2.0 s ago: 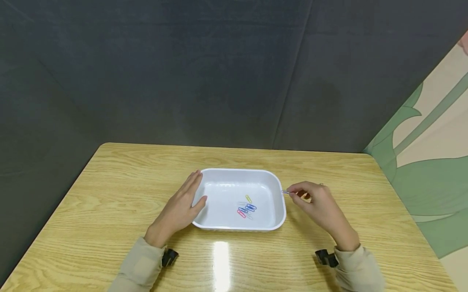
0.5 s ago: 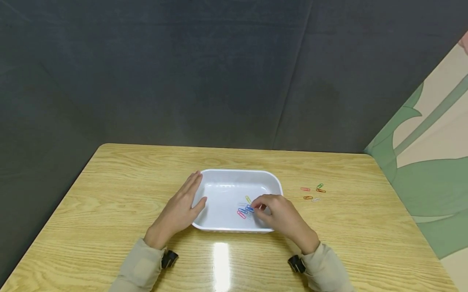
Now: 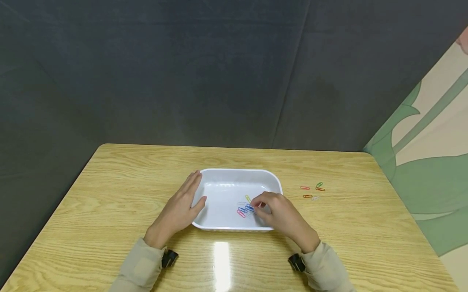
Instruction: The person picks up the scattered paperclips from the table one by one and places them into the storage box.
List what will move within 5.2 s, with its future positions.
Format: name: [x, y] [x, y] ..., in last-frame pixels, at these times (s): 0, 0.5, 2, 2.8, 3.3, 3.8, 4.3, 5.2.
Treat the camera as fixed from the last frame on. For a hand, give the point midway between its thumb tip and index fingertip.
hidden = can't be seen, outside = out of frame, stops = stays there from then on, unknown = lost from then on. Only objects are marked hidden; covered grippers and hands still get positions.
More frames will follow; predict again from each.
blue paperclip: [252, 208] [260, 214] stops
right hand: [258, 207] [269, 201] [312, 195] [321, 196] [322, 199] [321, 204] [321, 205] [316, 202]

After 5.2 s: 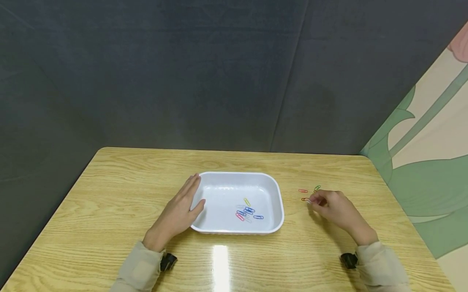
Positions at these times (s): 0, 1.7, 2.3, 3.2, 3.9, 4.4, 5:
white paperclip: [308, 200] [280, 193] [265, 192] [252, 198] [247, 202] stops
right hand: [314, 205] [287, 197] [273, 197] [259, 200] [252, 203] stops

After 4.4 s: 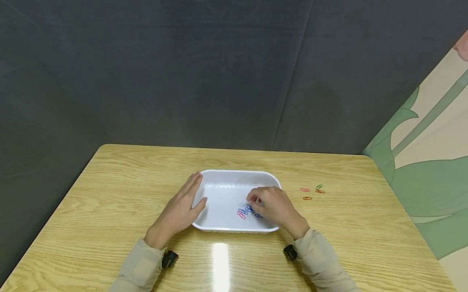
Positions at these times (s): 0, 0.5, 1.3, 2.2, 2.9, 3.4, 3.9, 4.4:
right hand: [255, 202] [254, 202] [268, 194] [297, 191] [308, 194] [312, 198] [313, 204] [316, 207]

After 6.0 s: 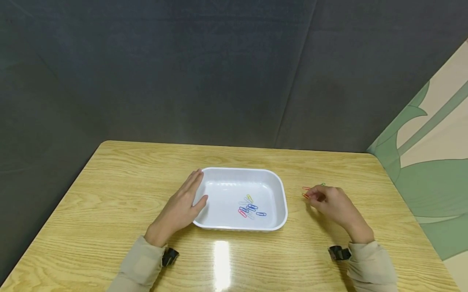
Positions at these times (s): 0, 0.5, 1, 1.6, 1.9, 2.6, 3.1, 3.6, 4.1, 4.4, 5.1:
dark red paperclip: [307, 196] [301, 193] [292, 190] [275, 188] [266, 190] [254, 195] [248, 199] [247, 203] stops
right hand: [314, 199] [308, 194] [299, 192] [282, 192] [274, 193] [261, 197] [255, 202] [253, 204] [254, 203] [260, 198] [284, 189]

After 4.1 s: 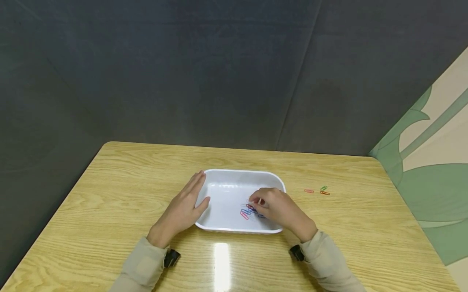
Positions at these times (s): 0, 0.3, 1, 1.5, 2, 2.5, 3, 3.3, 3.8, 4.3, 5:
right hand: [256, 205] [262, 200] [286, 191] [297, 192] [305, 192] [310, 193] stops

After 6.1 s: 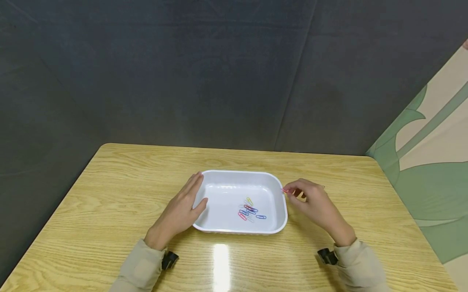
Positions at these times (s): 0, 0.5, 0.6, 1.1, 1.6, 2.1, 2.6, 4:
pink paperclip: [286, 191] [276, 189] [273, 189] [263, 191] [257, 196] [253, 199] [253, 202] [253, 206]
right hand: [290, 194] [281, 193] [278, 193] [269, 195] [263, 200] [258, 202] [259, 204] [276, 193]

